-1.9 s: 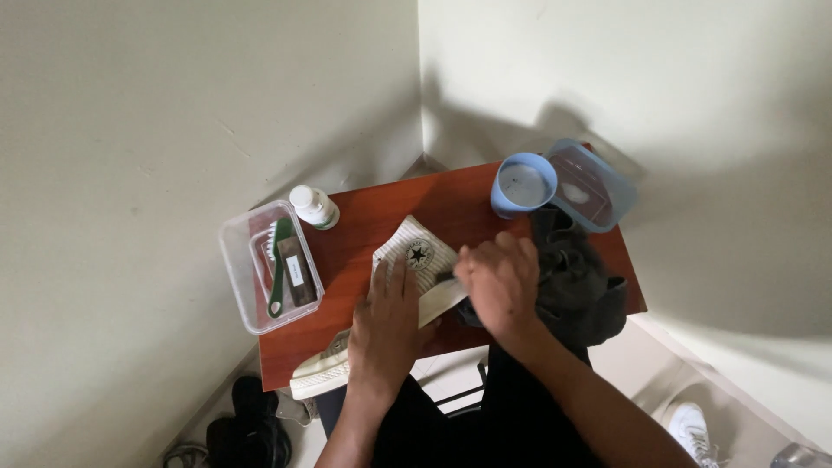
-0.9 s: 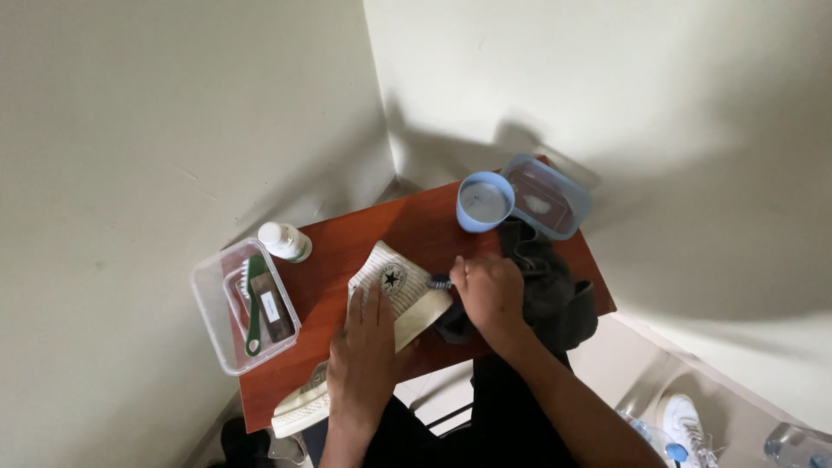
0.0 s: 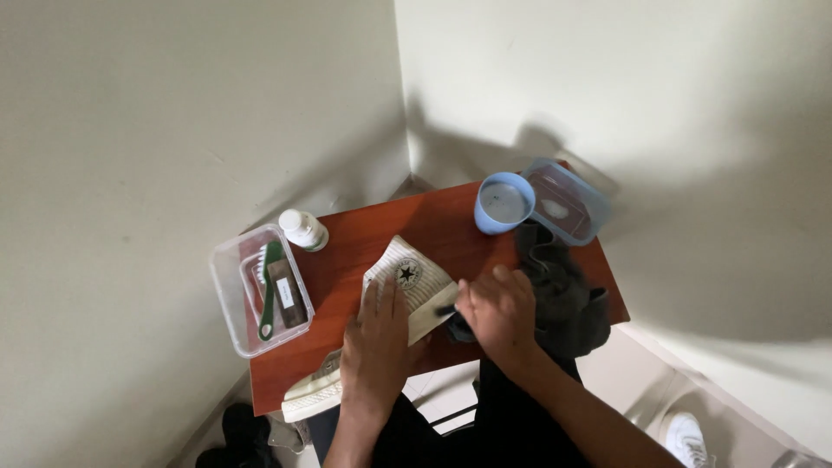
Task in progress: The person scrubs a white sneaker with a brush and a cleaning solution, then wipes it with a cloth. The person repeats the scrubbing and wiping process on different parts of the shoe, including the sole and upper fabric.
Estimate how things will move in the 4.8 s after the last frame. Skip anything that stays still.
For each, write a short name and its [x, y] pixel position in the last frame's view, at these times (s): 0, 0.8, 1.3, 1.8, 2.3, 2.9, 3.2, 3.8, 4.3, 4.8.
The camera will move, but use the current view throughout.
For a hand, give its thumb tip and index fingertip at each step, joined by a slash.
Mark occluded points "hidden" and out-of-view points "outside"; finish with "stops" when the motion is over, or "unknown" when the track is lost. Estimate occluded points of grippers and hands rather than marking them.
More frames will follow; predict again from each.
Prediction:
white striped high-top sneaker: [377, 325] [383, 327] [395, 310] [410, 298] [432, 305] [429, 302] [434, 302] [423, 302] [400, 309] [404, 316]
black long-handled brush: [477, 303] [514, 284] [530, 288] [519, 298] [570, 291] [585, 243] [566, 263] [555, 299] [510, 280] [519, 256]
left hand: [426, 339]/[398, 286] [438, 332]/[411, 274] [447, 318]/[436, 277] [455, 356]/[392, 299] [510, 360]/[440, 293] [509, 325]/[455, 288] [501, 328]/[442, 288] [479, 331]/[414, 282] [468, 343]/[388, 295] [469, 345]/[392, 297]
right hand: [465, 279]/[481, 308] [505, 262]/[519, 293] [521, 265]/[533, 301] [509, 273]/[527, 306] [520, 277]/[548, 310] [529, 231]/[563, 280] [533, 247]/[559, 289] [486, 300]/[528, 328] [458, 277]/[491, 304] [473, 250]/[505, 281]

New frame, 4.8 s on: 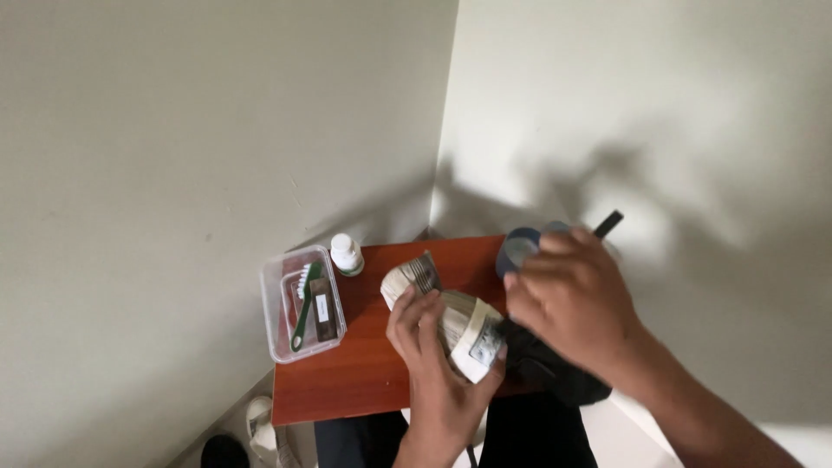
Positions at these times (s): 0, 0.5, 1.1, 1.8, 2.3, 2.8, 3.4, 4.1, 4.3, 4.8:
white striped high-top sneaker: [452, 320] [467, 325] [461, 329] [461, 322] [465, 319] [466, 324] [466, 332] [450, 342] stops
black long-handled brush: [549, 279] [554, 268] [536, 291] [572, 288] [582, 282] [554, 296] [539, 274] [529, 322] [525, 323] [513, 310]
left hand: [503, 350]/[446, 302] [518, 354]/[465, 308] [511, 361]/[459, 316] [511, 351]/[461, 309] [517, 346]/[465, 304] [517, 354]/[463, 311] [523, 362]/[464, 318] [505, 381]/[442, 341] [498, 388]/[434, 349] [502, 394]/[437, 351]
right hand: [512, 271]/[535, 300] [520, 261]/[551, 292] [506, 286]/[535, 317] [531, 281]/[566, 310] [551, 268]/[571, 300] [526, 288]/[545, 311] [510, 267]/[540, 295] [505, 319]/[531, 346] [502, 310]/[536, 339] [494, 295]/[520, 328]

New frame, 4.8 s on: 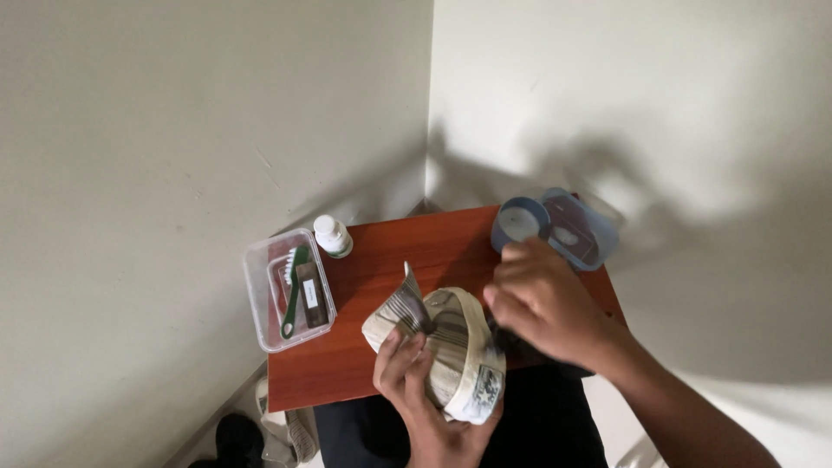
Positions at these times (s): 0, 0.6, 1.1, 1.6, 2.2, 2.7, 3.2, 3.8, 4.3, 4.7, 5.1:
white striped high-top sneaker: [442, 343] [448, 350] [448, 346] [468, 335] [406, 297] [407, 296] [413, 299] stops
black long-handled brush: [510, 299] [511, 331] [529, 311] [566, 303] [528, 316] [523, 322] [574, 234] [580, 237] [569, 259] [533, 316] [487, 342]
left hand: [499, 389]/[428, 348] [508, 399]/[443, 362] [503, 386]/[438, 351] [529, 382]/[470, 334] [437, 369]/[458, 358] [467, 419]/[466, 389] [540, 305]/[535, 277] [530, 389]/[534, 392] [563, 371]/[564, 362] [443, 409]/[448, 397] [433, 381]/[448, 366]
right hand: [488, 284]/[517, 317] [472, 330]/[516, 348] [498, 297]/[532, 325] [551, 288]/[572, 323] [528, 323]/[520, 319] [519, 326]/[510, 307] [553, 223]/[550, 225] [558, 238]/[546, 228] [559, 252]/[548, 240] [524, 311]/[516, 326] [479, 338]/[468, 340]

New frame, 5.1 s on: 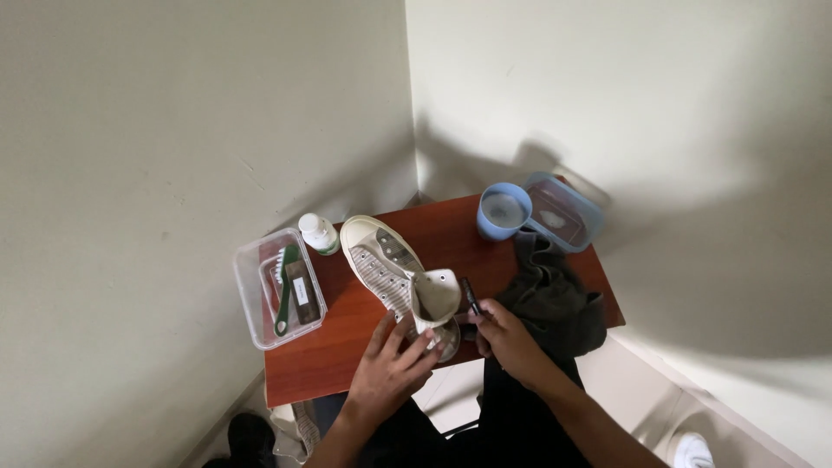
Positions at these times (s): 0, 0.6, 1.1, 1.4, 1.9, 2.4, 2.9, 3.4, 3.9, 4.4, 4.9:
white striped high-top sneaker: [399, 285] [403, 305] [421, 318] [417, 318] [409, 335] [410, 334] [407, 312] [406, 294] [411, 294] [430, 306] [422, 327]
black long-handled brush: [481, 320] [493, 336] [544, 297] [504, 296] [482, 282] [489, 282] [502, 272] [508, 249] [512, 231] [523, 215] [489, 246]
left hand: [428, 359]/[441, 344] [431, 366]/[455, 354] [459, 359]/[405, 320] [468, 360]/[393, 309] [461, 379]/[405, 331] [471, 382]/[406, 338] [462, 348]/[407, 310] [463, 324]/[415, 290] [469, 312]/[407, 289] [482, 319]/[431, 298] [480, 347]/[414, 331]
right hand: [472, 315]/[462, 318] [487, 322]/[481, 328] [537, 306]/[534, 307] [504, 287]/[492, 304] [459, 269]/[484, 294] [455, 276]/[486, 298] [468, 284]/[490, 302] [466, 256]/[494, 271] [457, 259]/[486, 270] [473, 236]/[510, 255] [455, 244]/[491, 269]

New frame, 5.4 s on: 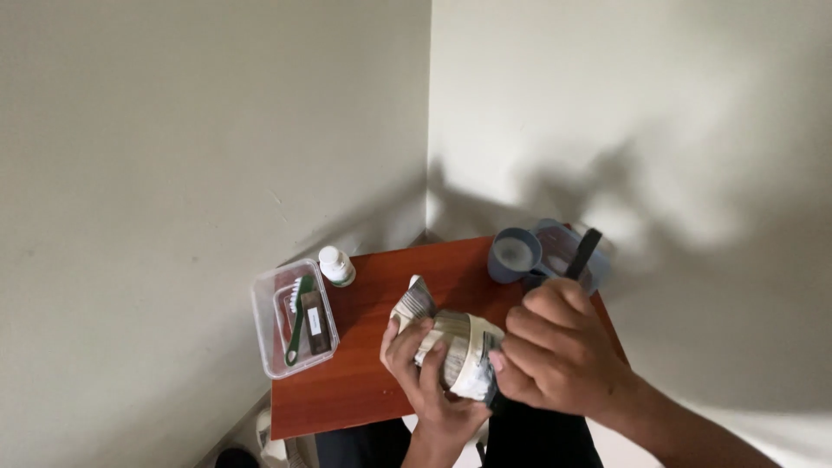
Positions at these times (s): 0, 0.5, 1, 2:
white striped high-top sneaker: [450, 343] [455, 338] [456, 353] [442, 378]
black long-handled brush: [541, 320] [552, 317] [530, 282] [507, 319]
left hand: [492, 356]/[444, 343] [497, 357]/[464, 337] [500, 377]/[452, 361] [493, 433]/[430, 408]
right hand: [494, 351]/[520, 353] [495, 347]/[520, 350] [492, 295]/[522, 316] [485, 331]/[508, 349]

